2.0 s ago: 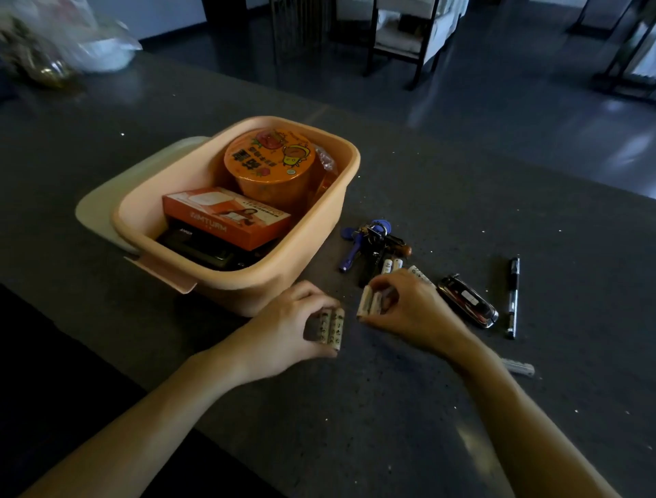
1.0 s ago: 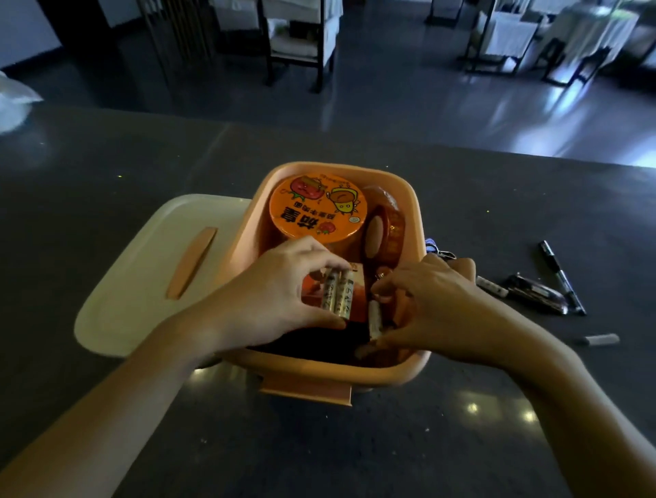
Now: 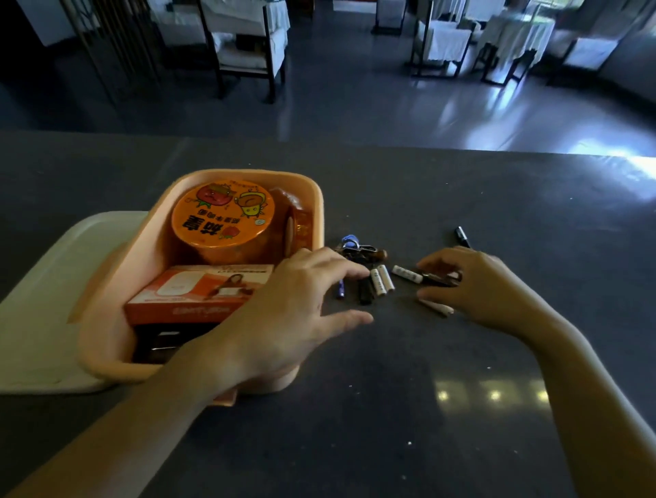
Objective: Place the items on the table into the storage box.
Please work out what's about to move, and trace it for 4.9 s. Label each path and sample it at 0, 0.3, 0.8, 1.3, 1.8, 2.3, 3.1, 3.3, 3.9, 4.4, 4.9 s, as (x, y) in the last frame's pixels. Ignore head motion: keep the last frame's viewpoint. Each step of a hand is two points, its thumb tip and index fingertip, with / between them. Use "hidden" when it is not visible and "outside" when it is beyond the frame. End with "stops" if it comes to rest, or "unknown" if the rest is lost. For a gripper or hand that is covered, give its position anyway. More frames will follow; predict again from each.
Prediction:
pair of white batteries: (381, 279) (381, 279) (381, 279) (386, 280) (395, 310) (414, 313) (413, 308) (403, 288) (255, 322) (274, 325) hidden
pair of white batteries: (408, 274) (408, 274) (408, 274) (408, 274) (409, 279) (431, 298) (431, 298) (423, 265) (276, 295) (286, 307) hidden
left hand: (377, 316)/(380, 266) (447, 309)/(435, 260) (383, 295)/(376, 248) (398, 288)/(386, 254) (412, 319)/(393, 281) (432, 326)/(413, 286) (430, 323)/(409, 282) (424, 309)/(401, 253) (272, 339)/(282, 290) (272, 337)/(286, 288) (446, 321)/(443, 258)
right hand: (415, 293)/(413, 269) (475, 300)/(466, 276) (434, 298)/(422, 274) (417, 276)/(408, 254) (407, 288)/(390, 263) (440, 300)/(412, 274) (432, 315)/(411, 283) (425, 287)/(399, 245) (262, 317)/(252, 272) (275, 306)/(272, 259) (437, 295)/(435, 263)

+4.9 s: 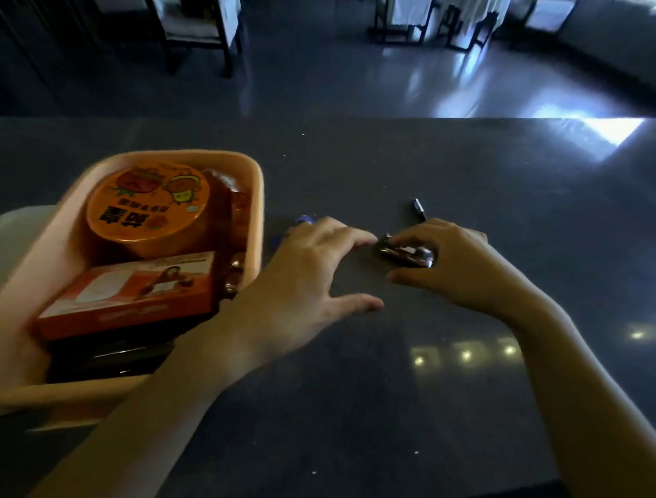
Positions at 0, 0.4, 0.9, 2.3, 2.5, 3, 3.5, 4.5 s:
dark glossy car key fob: (406, 253) (406, 253) (404, 255) (258, 246) (124, 275) (36, 301) (99, 332) (108, 369)
single white battery: (454, 283) (454, 283) (453, 277) (342, 219) (231, 254) hidden hidden hidden
left hand: (384, 302)/(383, 235) (415, 287)/(396, 240) (398, 264)/(394, 232) (293, 299)/(257, 192) (174, 332)/(135, 219) (63, 364)/(59, 243) outside/(13, 235) (375, 277)/(362, 215)
right hand: (383, 274)/(382, 239) (441, 288)/(444, 256) (432, 288)/(433, 256) (320, 249)/(310, 183) (216, 290)/(193, 215) (90, 294)/(111, 253) (98, 338)/(88, 310) (380, 214)/(376, 211)

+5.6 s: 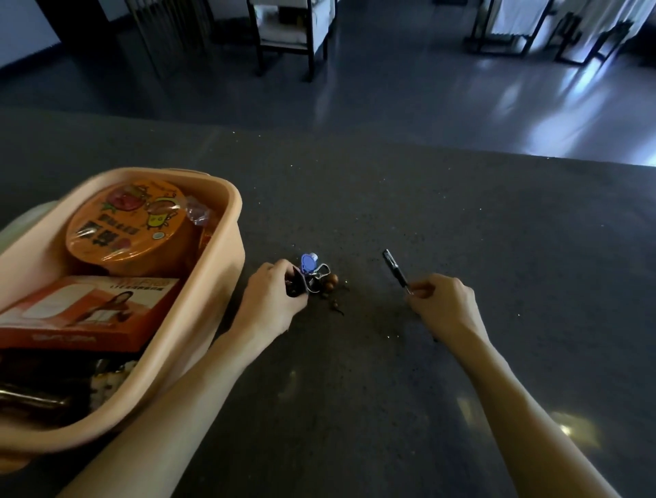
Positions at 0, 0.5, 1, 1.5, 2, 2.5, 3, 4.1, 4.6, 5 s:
orange storage box: (108, 308) (108, 308) (108, 308) (108, 308) (108, 308) (108, 308) (108, 308) (108, 308) (108, 308) (89, 307)
bunch of keys with blue fobs: (310, 277) (257, 227) (41, 268) (173, 309) (215, 271) stops
black pen: (404, 282) (357, 248) (139, 241) (120, 277) (95, 258) (44, 282) stops
single white battery: hidden (303, 263) (303, 263) (303, 263) (303, 263) (303, 263) (303, 263) (284, 230) (123, 271) hidden
left hand: (305, 292)/(301, 272) (259, 222)/(253, 200) outside (92, 338)/(129, 288) (48, 334)/(74, 323) outside/(2, 225) outside/(5, 214) (186, 275)/(187, 204) outside/(22, 229) outside/(30, 233)
right hand: (414, 295)/(408, 289) (356, 250)/(355, 237) (151, 237)/(155, 219) (148, 267)/(146, 259) (137, 267)/(132, 252) (103, 261)/(107, 237) (228, 236)/(236, 222) (264, 240)/(292, 197) (106, 285)/(122, 212) (129, 278)/(150, 206)

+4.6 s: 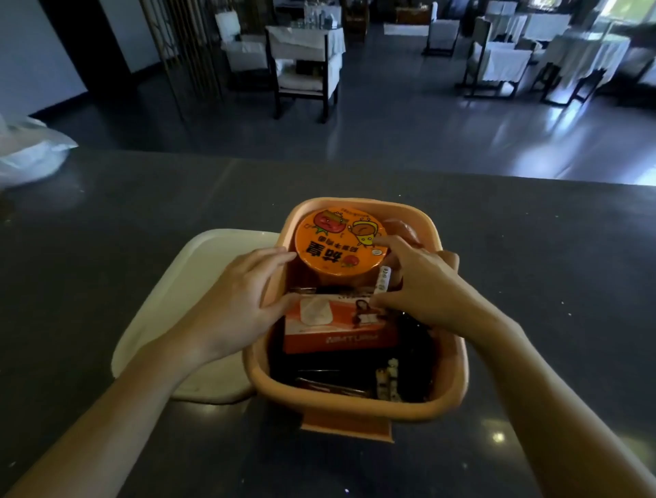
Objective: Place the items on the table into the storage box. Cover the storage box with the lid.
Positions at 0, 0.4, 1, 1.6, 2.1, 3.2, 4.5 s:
orange storage box: (357, 311) (358, 312) (383, 322) (382, 316) (405, 324) (405, 386) (405, 386)
left hand: (307, 294)/(302, 247) (300, 304)/(305, 250) (393, 363)/(364, 280) (334, 235)/(301, 213) (348, 302)/(314, 243) (182, 336)/(186, 293) (157, 261)/(158, 236)
right hand: (367, 293)/(371, 232) (379, 287)/(400, 226) (398, 269)/(424, 220) (416, 317)/(489, 272) (468, 312)/(511, 272) (175, 320)/(209, 241) (191, 334)/(248, 298)

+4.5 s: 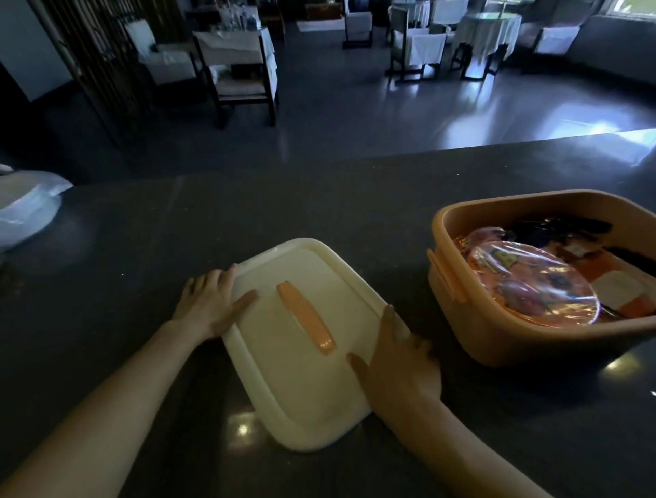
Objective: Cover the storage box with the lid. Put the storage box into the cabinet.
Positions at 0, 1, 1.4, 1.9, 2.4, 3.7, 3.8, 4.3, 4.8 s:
orange storage box: (548, 277) (548, 277) (548, 277) (548, 277) (548, 277) (548, 277) (548, 277) (548, 277) (534, 344)
white lid with orange handle: (308, 334) (312, 240) (546, 222) (564, 253) (557, 257) (551, 261) (552, 262) (546, 260) (543, 260)
left hand: (259, 288)/(234, 263) (171, 194)/(195, 243) (480, 206)/(418, 236) (556, 276)/(464, 249) (571, 254)/(459, 233) (474, 246)/(448, 262) (474, 245)/(451, 264) (490, 243)/(434, 235) (488, 240)/(427, 216)
right hand: (346, 351)/(389, 300) (390, 189)/(437, 155) (628, 157)/(647, 126) (611, 224)/(621, 179) (620, 224)/(614, 197) (625, 222)/outside (626, 221)/outside (629, 218)/(654, 224) (632, 219)/(640, 193)

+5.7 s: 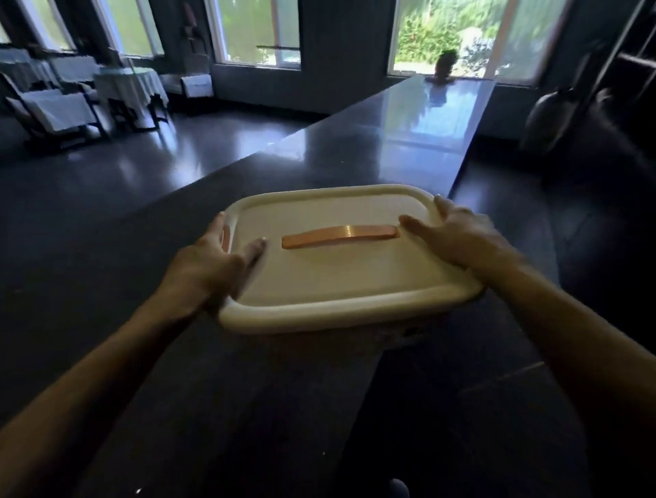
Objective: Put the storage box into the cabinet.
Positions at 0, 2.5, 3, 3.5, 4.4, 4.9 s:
orange storage box: (348, 334) (609, 160) (636, 173) (643, 174) (650, 171) (652, 173)
white lid with orange handle: (343, 255) (643, 121) outside outside outside outside
right hand: (404, 211)/(428, 197) outside outside outside stops

